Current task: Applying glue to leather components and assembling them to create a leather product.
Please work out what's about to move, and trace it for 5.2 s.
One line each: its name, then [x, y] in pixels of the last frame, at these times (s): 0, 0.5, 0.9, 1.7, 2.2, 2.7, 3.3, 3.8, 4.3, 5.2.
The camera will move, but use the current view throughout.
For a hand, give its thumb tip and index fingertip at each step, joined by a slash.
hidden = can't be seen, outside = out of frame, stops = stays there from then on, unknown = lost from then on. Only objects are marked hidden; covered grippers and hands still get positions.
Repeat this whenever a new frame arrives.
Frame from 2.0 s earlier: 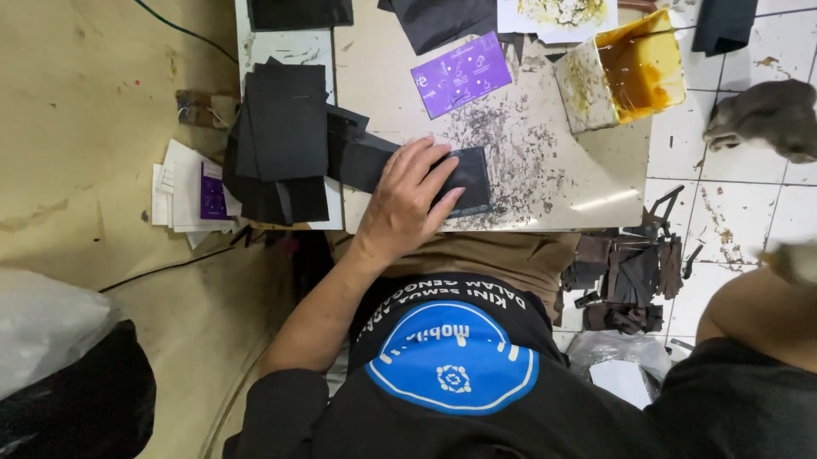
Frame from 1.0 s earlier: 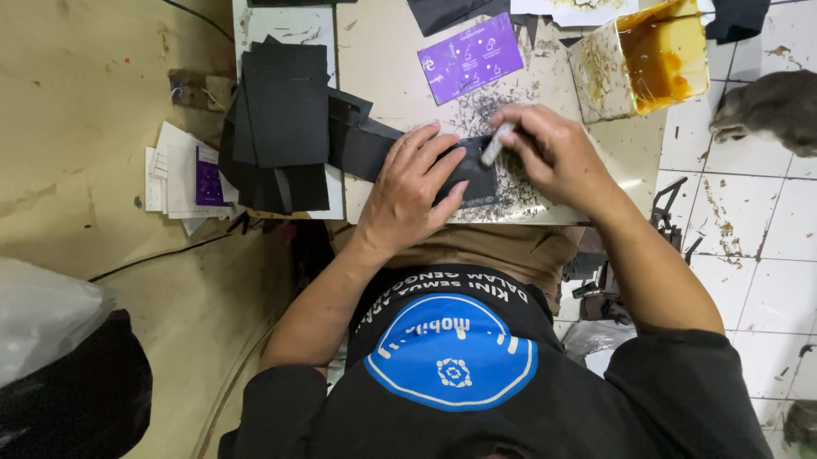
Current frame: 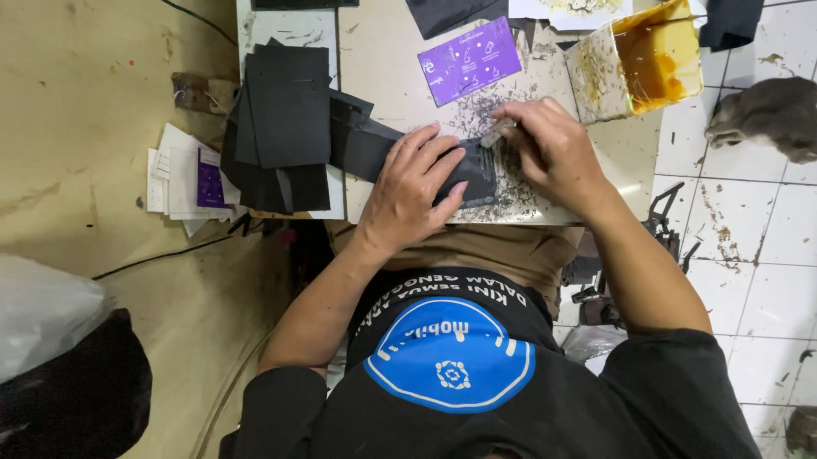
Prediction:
white glue applicator stick: [495, 133] [487, 150] [499, 166] [501, 189] [503, 189] [609, 164] [512, 131] [496, 137] [712, 80] [665, 103]
black leather card-slot panel: [453, 175] [453, 177] [453, 177] [450, 179] [454, 180] [458, 183] [454, 178] [454, 179] [466, 182] [474, 166]
left hand: [463, 184]/[462, 153] [464, 185]/[462, 154] [463, 185]/[462, 154] [459, 186]/[455, 136] [458, 186]/[452, 146] [462, 183]/[455, 159] [455, 168]/[447, 106] [455, 166]/[445, 117] [465, 165]/[457, 131] [474, 161]/[460, 113]
right hand: [508, 133]/[496, 121] [501, 146]/[485, 134] [512, 166]/[497, 153] [512, 188]/[495, 175] [516, 182]/[501, 171] [623, 165]/[622, 144] [520, 132]/[510, 119] [511, 138]/[487, 116] [717, 81]/[722, 64] [680, 103]/[663, 85]

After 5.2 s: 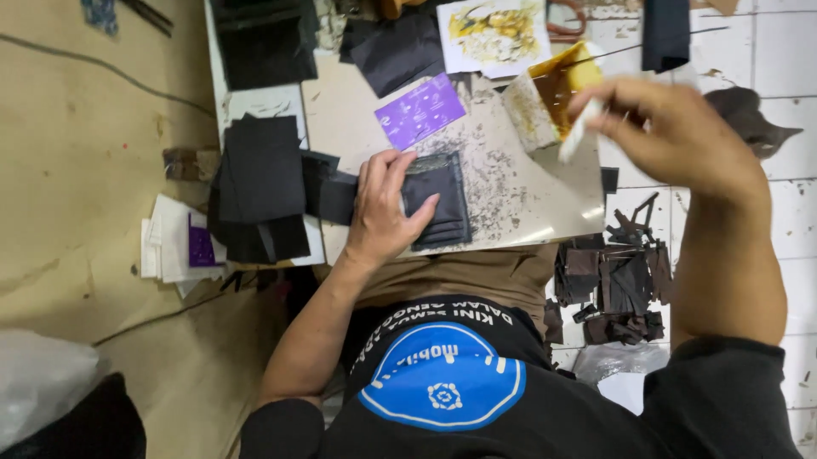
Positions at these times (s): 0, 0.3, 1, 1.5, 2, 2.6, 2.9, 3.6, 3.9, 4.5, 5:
white glue applicator stick: [580, 129] [490, 164] [457, 166] [465, 231] [440, 186] [399, 190] [409, 232] [400, 180] [412, 224] [602, 111] [566, 91]
left hand: [435, 196]/[415, 156] [439, 203]/[420, 157] [435, 202]/[419, 160] [435, 202]/[419, 159] [394, 171]/[373, 132] [392, 170]/[370, 126] [391, 170]/[369, 125] [392, 169]/[372, 129] [393, 170]/[372, 129] [425, 185]/[405, 143] [435, 191]/[417, 163]
right hand: [591, 128]/[574, 115] [502, 161]/[490, 142] [466, 161]/[455, 152] [475, 226]/[458, 218] [448, 184]/[439, 169] [402, 183]/[394, 178] [413, 230]/[403, 221] [406, 173]/[400, 166] [415, 221]/[406, 215] [614, 109]/[610, 100] [581, 87]/[567, 74]

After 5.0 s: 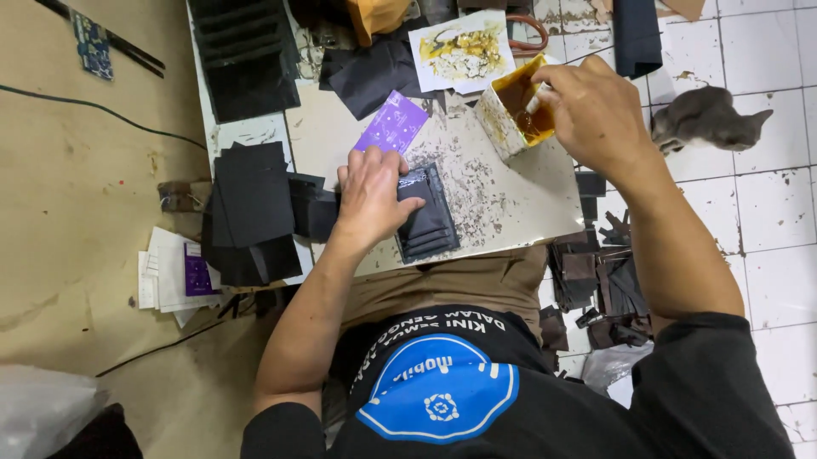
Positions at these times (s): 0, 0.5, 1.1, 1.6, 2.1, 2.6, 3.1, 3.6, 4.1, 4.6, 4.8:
white glue applicator stick: [537, 98] [551, 157] [524, 182] [466, 188] [454, 203] [471, 240] [458, 241] [517, 179] [501, 167] stops
black leather card-slot panel: [425, 213] [427, 213] [433, 222] [419, 228] [420, 230] [421, 228] [421, 230] [426, 223] stops
left hand: [423, 201]/[404, 177] [427, 202]/[406, 172] [424, 213]/[417, 188] [408, 237]/[387, 198] [409, 231]/[389, 199] [408, 234]/[389, 203] [408, 235]/[388, 205] [412, 225]/[398, 204] [361, 147]/[356, 124] [382, 89]/[379, 82] [380, 87]/[378, 81]
right hand: [550, 93]/[536, 83] [564, 146]/[542, 132] [532, 180]/[528, 158] [468, 178]/[460, 167] [463, 201]/[449, 190] [483, 232]/[464, 225] [467, 233]/[452, 227] [516, 187]/[529, 177] [502, 175]/[516, 175] stops

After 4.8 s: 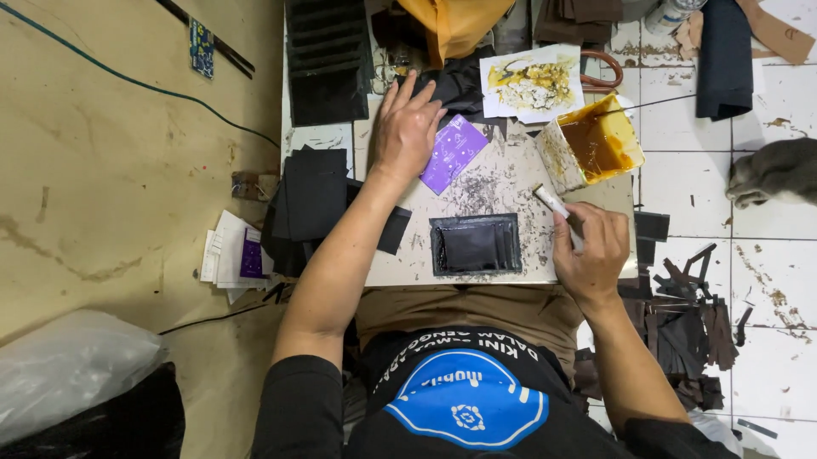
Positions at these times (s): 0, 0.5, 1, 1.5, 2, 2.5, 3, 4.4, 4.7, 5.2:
black lining fabric piece: [444, 89] [456, 93] [491, 284] [472, 255] [470, 240] stops
left hand: [444, 111]/[443, 105] [438, 113]/[447, 100] [460, 311]/[457, 234] [440, 260]/[433, 264] [445, 251]/[429, 267] [446, 251]/[428, 266] [447, 252]/[428, 267] [434, 251]/[438, 237] [438, 256]/[440, 238] [463, 259]/[457, 231]
right hand: [554, 214]/[567, 208] [555, 226]/[563, 218] [501, 297]/[507, 303] [503, 249]/[511, 257] [502, 232]/[514, 245] [501, 232]/[514, 245] [502, 233]/[516, 244] [503, 234]/[500, 224] [424, 276]/[434, 226] [522, 245]/[520, 215]

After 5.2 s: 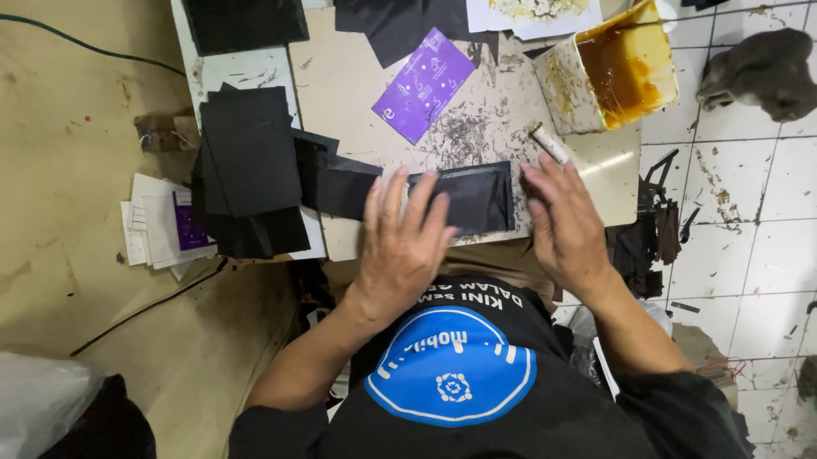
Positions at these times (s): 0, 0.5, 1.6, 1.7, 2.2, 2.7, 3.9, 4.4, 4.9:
left hand: [455, 228]/[447, 195] [530, 299]/[522, 215] [402, 221]/[422, 194] [397, 228]/[421, 199] [439, 260]/[441, 240] [464, 254]/[464, 228] [402, 218]/[397, 249] [407, 214]/[404, 236] [422, 213]/[416, 232]
right hand: [525, 208]/[522, 170] [517, 191]/[513, 162] [413, 251]/[420, 162] [422, 238]/[437, 151] [474, 232]/[489, 150] [500, 212]/[502, 154] [567, 234]/[493, 184] [605, 226]/[572, 215] [581, 218]/[564, 210]

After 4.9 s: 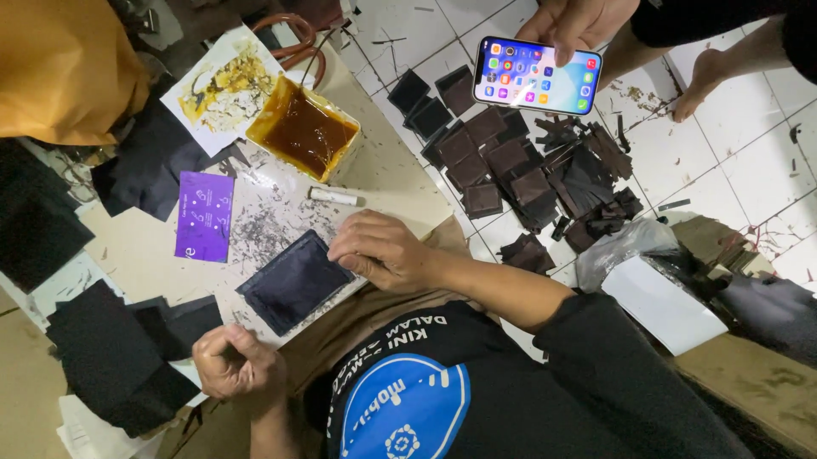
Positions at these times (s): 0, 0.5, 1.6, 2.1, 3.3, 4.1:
left hand: [226, 328]/[243, 340] [229, 326]/[241, 332] [229, 328]/[235, 333] [227, 328]/[236, 331] [231, 336]/[228, 337] [263, 327]/[247, 308]
right hand: [338, 264]/[331, 260] [340, 263]/[332, 259] [340, 263]/[332, 259] [340, 261]/[333, 257] [353, 245]/[343, 237] [315, 321]/[294, 257]

